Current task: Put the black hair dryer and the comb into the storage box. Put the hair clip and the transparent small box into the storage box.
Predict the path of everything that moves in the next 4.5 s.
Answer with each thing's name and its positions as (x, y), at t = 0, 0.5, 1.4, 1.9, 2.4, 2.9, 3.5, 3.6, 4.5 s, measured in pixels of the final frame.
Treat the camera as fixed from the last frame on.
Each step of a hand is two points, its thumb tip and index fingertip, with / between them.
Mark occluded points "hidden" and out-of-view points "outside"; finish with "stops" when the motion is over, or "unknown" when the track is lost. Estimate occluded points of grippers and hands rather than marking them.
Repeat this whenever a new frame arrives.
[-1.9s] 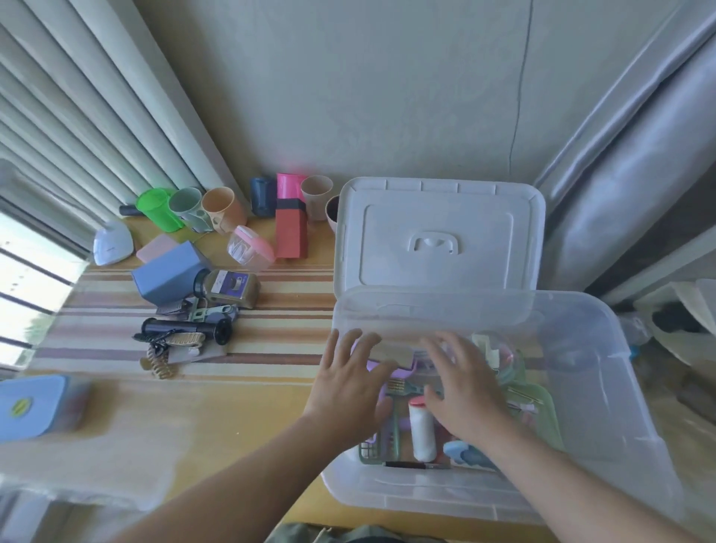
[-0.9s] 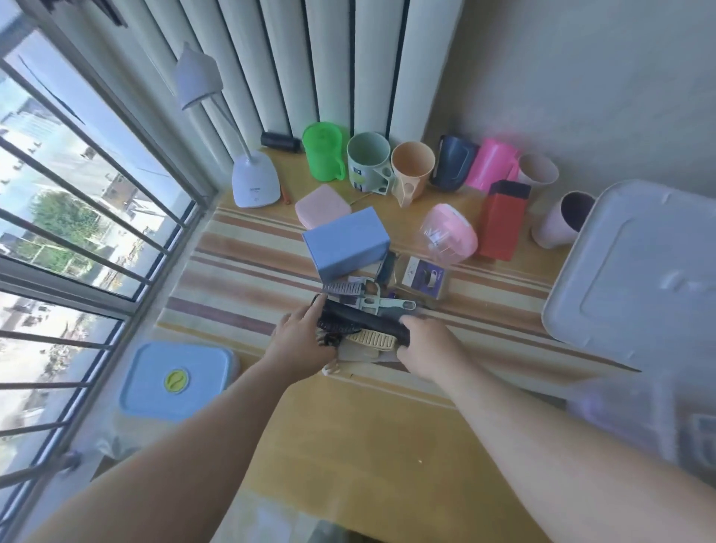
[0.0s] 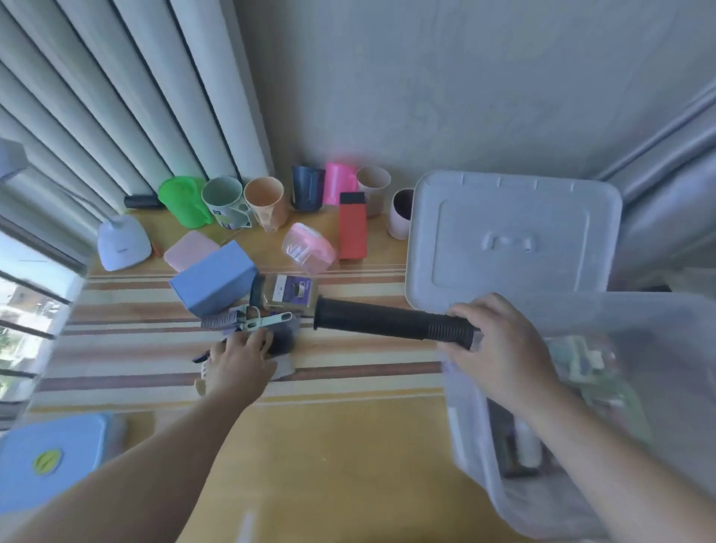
black cylindrical hair dryer: (394, 321) (535, 395) (507, 458) stops
beige claw hair clip: (338, 338) (401, 324) (593, 428) hidden hidden hidden hidden hidden hidden
beige spiral hair clip: (201, 384) (201, 384) (201, 384) (201, 384) (201, 384) (209, 369) (201, 396) (200, 399) (503, 367)
flat transparent small box: (282, 366) (282, 366) (282, 366) (282, 366) (282, 366) (282, 366) (255, 379) (263, 380) (616, 375)
left hand: (272, 365)/(263, 339) (412, 309)/(410, 313) (596, 404)/(579, 419) (572, 423)/(569, 391) (344, 363)/(338, 333) (220, 379)/(202, 352) (203, 416)/(195, 393) (200, 418)/(196, 392) (542, 345)/(536, 361)
right hand: (445, 348)/(446, 323) (619, 426)/(618, 400) (602, 425)/(600, 413) (590, 414)/(578, 385) (448, 345)/(438, 321) (277, 366)/(270, 354) (286, 396)/(271, 374) (275, 398)/(272, 373) (632, 400)/(624, 365)

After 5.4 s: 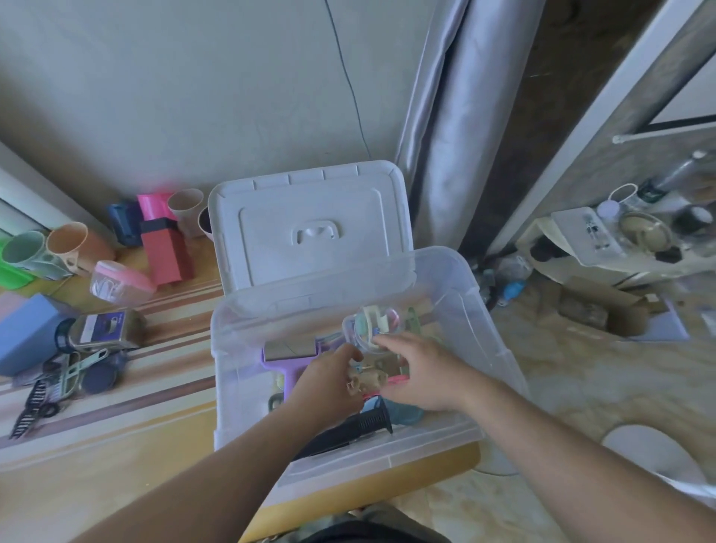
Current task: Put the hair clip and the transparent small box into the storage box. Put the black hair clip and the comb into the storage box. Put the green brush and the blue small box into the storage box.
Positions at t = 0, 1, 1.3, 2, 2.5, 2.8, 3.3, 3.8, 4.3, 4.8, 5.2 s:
beige spiral hair clip: (367, 378) (338, 359) (331, 354) stops
black claw hair clip: (34, 406) (34, 406) (34, 406) (36, 423) (23, 407) (123, 352) (314, 392) hidden hidden hidden hidden
gray comb-like hair clip: (28, 377) (28, 377) (28, 377) (15, 377) (35, 385) (120, 361) (342, 375) (324, 372) hidden hidden hidden
small green brush: (74, 371) (74, 371) (74, 371) (74, 371) (74, 371) (74, 371) (74, 371) (74, 371) (74, 371) (74, 371) (99, 408)
left hand: (367, 396)/(361, 362) (217, 366)/(220, 343) (57, 408)/(61, 386) (31, 438)/(41, 424) (34, 407)/(22, 399) (112, 368)/(112, 345) (295, 405)/(308, 385) (306, 402)/(319, 365) (86, 395)/(90, 368) (97, 407)/(76, 354) (67, 396)/(69, 371)
right hand: (380, 388)/(369, 334) (274, 352)/(261, 325) (133, 364)/(111, 348) (36, 384)/(34, 376) (59, 388)/(40, 363) (146, 363)/(151, 343) (348, 386)/(338, 368) (327, 378)/(318, 352) (136, 356)/(123, 341) (94, 384)/(92, 360) (114, 391)/(112, 388)

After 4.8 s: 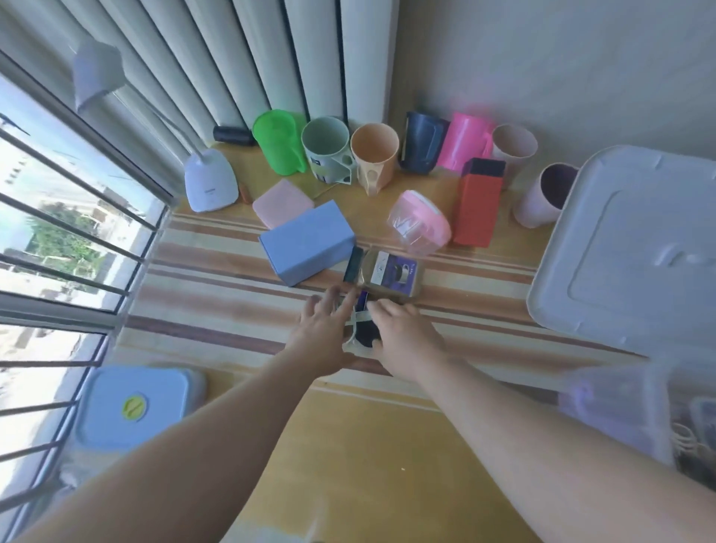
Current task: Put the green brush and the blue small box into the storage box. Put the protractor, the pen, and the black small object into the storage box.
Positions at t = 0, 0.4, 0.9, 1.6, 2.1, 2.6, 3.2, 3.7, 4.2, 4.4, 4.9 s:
small green brush: (352, 325) (368, 363) (440, 346) outside outside outside stops
small boxy jar with blue label: (387, 272) (387, 272) (394, 294) outside outside (710, 504) (688, 418) (691, 408) stops
round black case: (367, 333) (367, 333) (367, 333) (367, 333) (367, 333) (367, 333) (367, 333) (367, 333) (367, 333) (368, 359) (417, 378)
left hand: (363, 358)/(351, 289) (371, 352)/(353, 311) (384, 319)/(384, 278) outside outside outside outside (405, 376)/(403, 345) (340, 366)/(336, 322) (344, 368)/(341, 322) (361, 371)/(358, 361)
right hand: (378, 338)/(370, 305) (398, 357)/(391, 350) (469, 372)/(473, 351) outside outside outside outside (561, 380)/(544, 343) (368, 370)/(364, 320) (368, 378)/(372, 339) (415, 379)/(420, 362)

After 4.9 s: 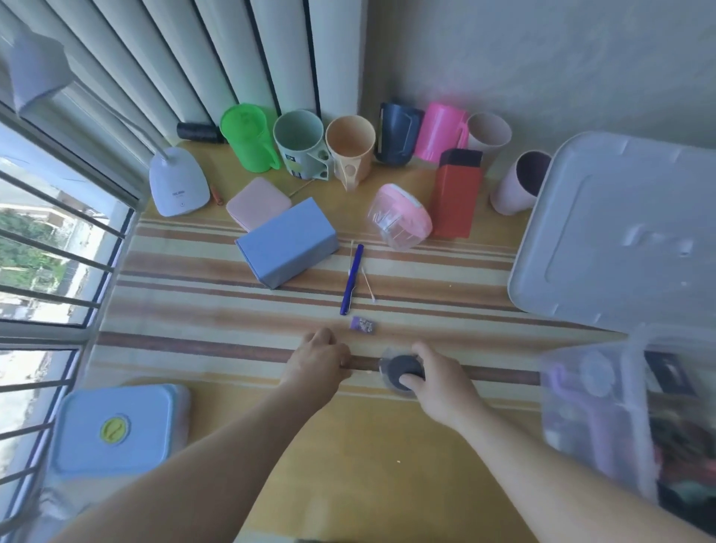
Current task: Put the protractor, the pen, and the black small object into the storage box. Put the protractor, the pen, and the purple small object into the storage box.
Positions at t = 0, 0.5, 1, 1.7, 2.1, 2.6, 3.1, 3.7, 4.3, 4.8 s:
round black case: (406, 372) (463, 390) (457, 411) (461, 409) (465, 409) (465, 412) outside outside outside hidden
blue pen: (351, 279) (351, 279) (351, 279) (363, 264) (385, 300) (372, 301) (710, 400) (671, 446) hidden hidden
left hand: (350, 369)/(347, 359) (364, 361)/(371, 361) (360, 297)/(377, 283) (378, 290)/(356, 262) (359, 306)/(368, 300) (364, 314)/(358, 312) (708, 437)/(697, 427) (683, 463)/(666, 455) outside (370, 404)/(363, 369)
right hand: (405, 373)/(408, 355) (469, 402)/(476, 399) (454, 426)/(463, 391) (457, 423)/(464, 391) (458, 424)/(469, 395) (456, 429)/(470, 393) outside outside outside/(712, 430) (473, 393)/(465, 367)

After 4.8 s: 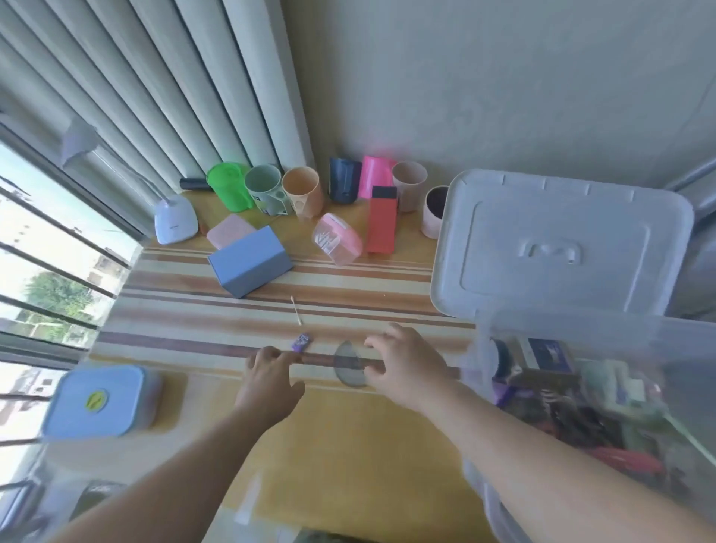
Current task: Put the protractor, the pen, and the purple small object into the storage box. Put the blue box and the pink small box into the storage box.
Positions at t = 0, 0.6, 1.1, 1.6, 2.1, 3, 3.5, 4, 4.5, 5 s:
clear protractor: (349, 365) (332, 361) (336, 364) (346, 361) (346, 357) hidden hidden hidden hidden hidden
cotton swab: (296, 311) (296, 311) (305, 321) (313, 331) (397, 369) (627, 474) (617, 468) hidden hidden hidden
blue rectangular box: (251, 261) (251, 261) (251, 261) (251, 261) (251, 261) (251, 261) (251, 261) (251, 261) (257, 257) (272, 305)
left hand: (299, 382)/(298, 356) (302, 343)/(298, 300) (279, 321)/(286, 318) (303, 338)/(304, 336) (318, 349)/(311, 356) (595, 459)/(601, 464) (595, 455)/(603, 453) (413, 322)/(427, 303) (248, 281)/(222, 233) (243, 323)/(252, 277)
right hand: (368, 361)/(368, 344) (331, 370)/(341, 354) (335, 371)/(341, 356) (348, 370)/(354, 341) (364, 352)/(358, 352) (707, 497)/(686, 483) (672, 477)/(655, 464) (489, 338)/(473, 316) (295, 282)/(281, 244) (292, 321)/(281, 275)

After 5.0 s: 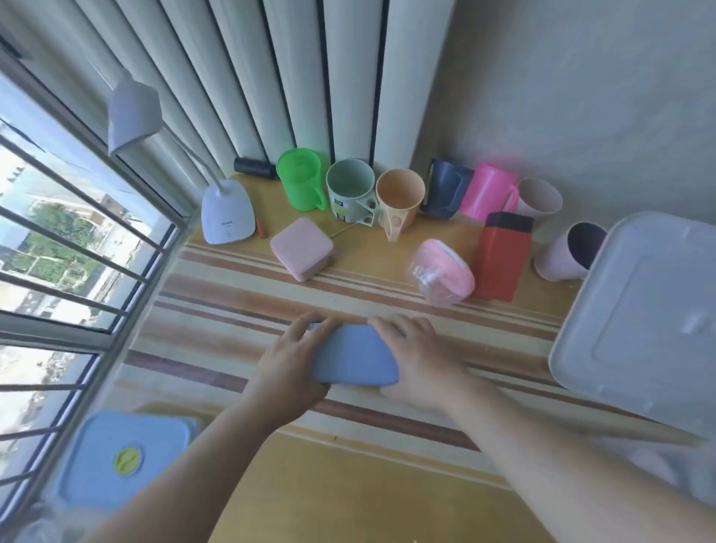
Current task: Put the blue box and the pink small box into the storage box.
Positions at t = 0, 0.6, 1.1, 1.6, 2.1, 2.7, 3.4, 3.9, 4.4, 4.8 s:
blue rectangular box: (355, 354) outside outside outside outside stops
round clear container with pink lid: (442, 272) (442, 272) (442, 272) (442, 272) (442, 272) (456, 287) (610, 477) outside outside outside
left hand: (322, 380)/(340, 320) outside outside outside (691, 526)/(678, 467) (436, 308)/(457, 258) (589, 486)/(565, 377) outside outside outside
right hand: (384, 383)/(371, 317) outside outside outside outside (483, 368)/(490, 305) (578, 540)/(674, 452) outside outside outside

